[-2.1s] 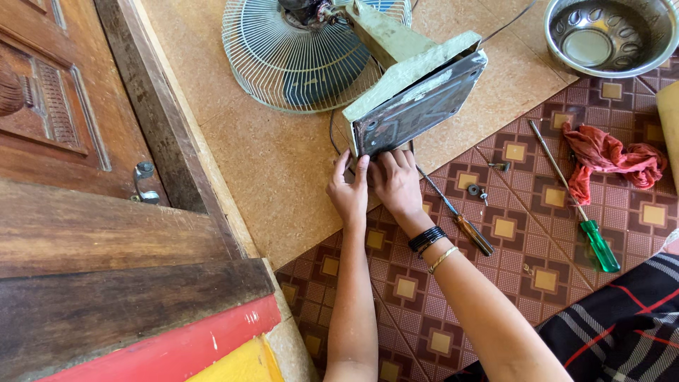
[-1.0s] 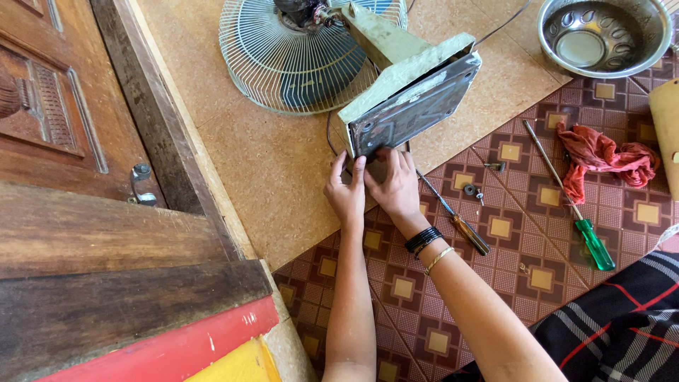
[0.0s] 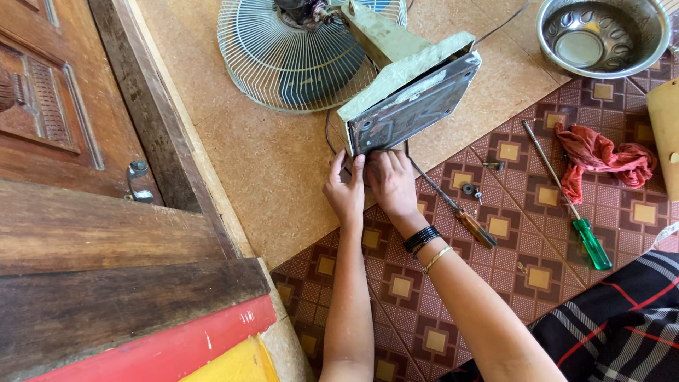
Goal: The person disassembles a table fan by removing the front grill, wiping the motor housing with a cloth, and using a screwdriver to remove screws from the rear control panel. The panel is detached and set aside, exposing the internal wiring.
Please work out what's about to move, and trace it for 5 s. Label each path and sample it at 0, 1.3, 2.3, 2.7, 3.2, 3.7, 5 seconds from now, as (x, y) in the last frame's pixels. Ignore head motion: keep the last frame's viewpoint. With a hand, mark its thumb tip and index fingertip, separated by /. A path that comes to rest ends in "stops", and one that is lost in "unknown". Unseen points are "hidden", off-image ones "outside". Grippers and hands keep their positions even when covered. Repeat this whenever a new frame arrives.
grey metal base panel: (414, 106) (414, 108) (422, 136) (390, 130) (402, 155) (384, 185) (396, 218)
brown-handled screwdriver: (458, 212) (458, 212) (458, 212) (458, 212) (458, 212) hidden (486, 209)
black rubber foot with screw: hidden hidden hidden hidden (474, 169) (449, 201) hidden
left hand: (361, 156)/(346, 150) (363, 158)/(345, 152) (368, 170)/(365, 166) (356, 165)/(350, 161) (348, 183)/(344, 169) (330, 198)/(335, 192) (455, 226)/(448, 211)
right hand: (368, 166)/(374, 157) (366, 169)/(377, 159) (500, 168)/(507, 157) (509, 173)/(513, 166) (485, 180)/(484, 160) (463, 206)/(453, 197) (508, 229)/(512, 212)

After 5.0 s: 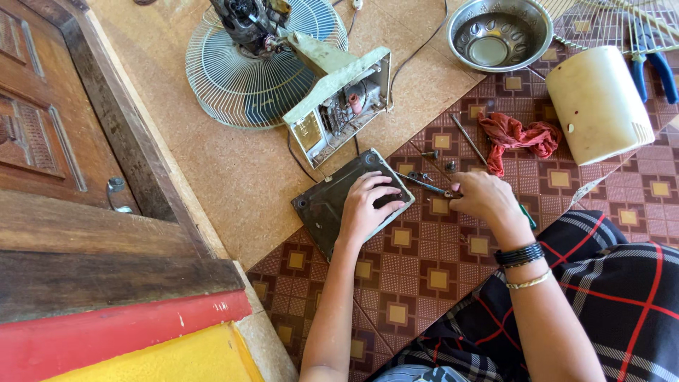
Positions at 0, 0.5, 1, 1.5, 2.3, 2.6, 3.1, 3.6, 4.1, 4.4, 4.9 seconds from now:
brown-handled screwdriver: (446, 193) (456, 146) (443, 158) (426, 164) (409, 165) (408, 166) (427, 159) (415, 161) (408, 167) (403, 166) (417, 165)
right hand: (453, 202)/(455, 187) (462, 151)/(469, 135) (438, 151)/(448, 137) (427, 155)/(433, 141) (398, 149)/(405, 126) (407, 150)/(405, 133) (429, 131)/(446, 118) (406, 137)/(420, 125) (397, 151)/(408, 138) (399, 169)/(391, 156) (404, 146)/(420, 137)

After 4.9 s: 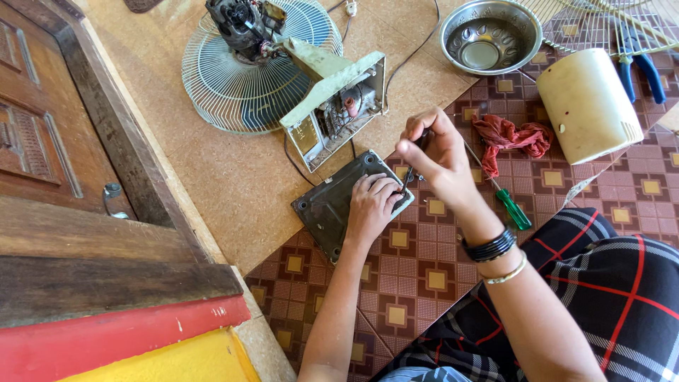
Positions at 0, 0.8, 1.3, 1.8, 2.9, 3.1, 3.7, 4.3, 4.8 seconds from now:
grey metal base panel: (351, 205) (350, 206) (350, 205) (353, 206) (353, 206) (353, 206) (353, 206) (354, 209) (366, 198)
brown-handled screwdriver: (413, 164) (410, 160) (447, 197) (441, 214) (443, 222) stops
black rubber foot with screw: hidden hidden hidden (390, 183) (419, 184) (423, 185) (439, 174) (434, 180) (434, 180)
left hand: (400, 195)/(396, 190) (398, 194)/(396, 190) (398, 195)/(394, 189) (386, 185)/(386, 178) (414, 186)/(422, 180) (420, 188)/(428, 182) (405, 177)/(403, 173) (316, 202)/(289, 212) (301, 192)/(298, 182)
right hand: (400, 146)/(415, 137) (413, 131)/(407, 121) (466, 143)/(464, 142) (449, 177)/(457, 172) (424, 194)/(414, 197) (428, 194)/(421, 197) (442, 178)/(448, 177) (397, 206)/(412, 187) (421, 204)/(422, 198)

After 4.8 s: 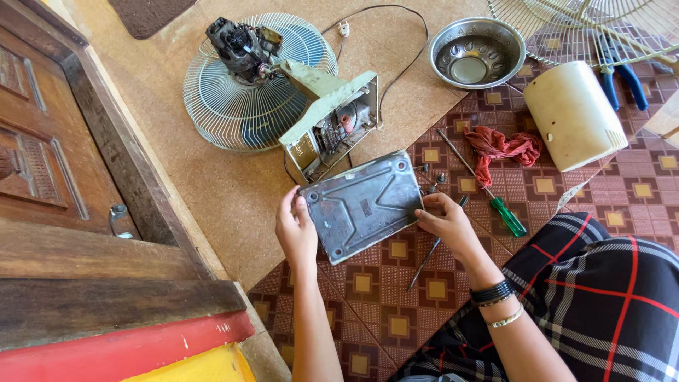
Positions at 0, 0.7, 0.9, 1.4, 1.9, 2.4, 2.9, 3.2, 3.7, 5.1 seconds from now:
grey metal base panel: (363, 206) (386, 194) (411, 185) (444, 126) (439, 121) (432, 123) (435, 129) (435, 129) (435, 129) (440, 126)
pale green table fan: (307, 80) (307, 80) (307, 80) (307, 80) (307, 80) (307, 80) (307, 80) (307, 80) (309, 83) (320, 99)
red cloth: (501, 149) (501, 149) (501, 149) (501, 149) (501, 149) (501, 149) (499, 144) (525, 134) (515, 143) (504, 139)
left hand: (300, 201)/(297, 191) (306, 187)/(316, 172) (321, 177)/(333, 156) (394, 166)/(395, 165) (390, 167)/(394, 166) (394, 167)/(397, 169) (392, 171)/(391, 170) (330, 177)/(317, 178) (287, 161)/(281, 146) (297, 178)/(293, 171)
right hand: (417, 210)/(418, 204) (443, 191)/(437, 189) (470, 180)/(462, 174) (501, 122)/(490, 129) (481, 115)/(488, 115) (487, 128)/(486, 121) (504, 143)/(505, 141) (519, 133)/(530, 141) (495, 146)/(509, 133) (449, 170)/(446, 166)

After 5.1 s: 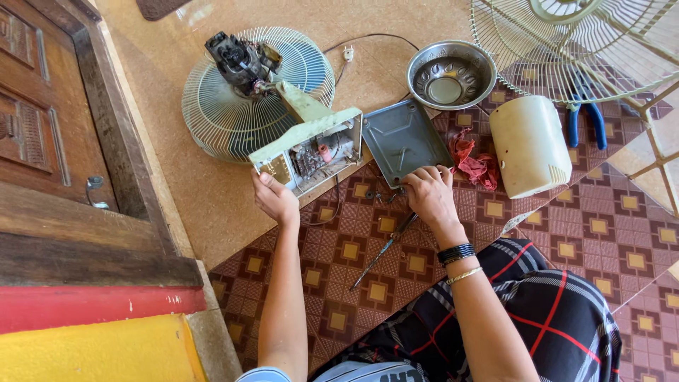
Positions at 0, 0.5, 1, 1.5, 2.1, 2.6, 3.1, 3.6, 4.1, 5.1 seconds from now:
grey metal base panel: (404, 142) (411, 129) (402, 133) (397, 132) (376, 130) stops
steel bowl: (451, 75) (451, 75) (451, 75) (451, 75) (433, 89) (418, 87) (401, 86) (398, 79) (398, 77) (407, 67)
thin dark paintbrush: hidden hidden hidden hidden hidden (445, 48) (445, 48) (449, 56) (452, 65) (431, 103)
left hand: (260, 173)/(263, 166) (270, 189)/(265, 174) (265, 191)/(264, 179) (300, 188)/(271, 192) (415, 110)/(407, 124) (395, 110)/(396, 121) (381, 117)/(387, 122) (420, 133)/(397, 128) (418, 132)/(397, 125) (411, 154)/(410, 149)
right hand: (407, 184)/(405, 181) (423, 164)/(420, 159) (414, 176)/(408, 172) (413, 171)/(408, 164) (458, 124)/(483, 108) (458, 113)/(458, 91) (443, 106)/(441, 88) (434, 90)/(434, 63) (437, 98)/(435, 84) (435, 127)/(429, 129)

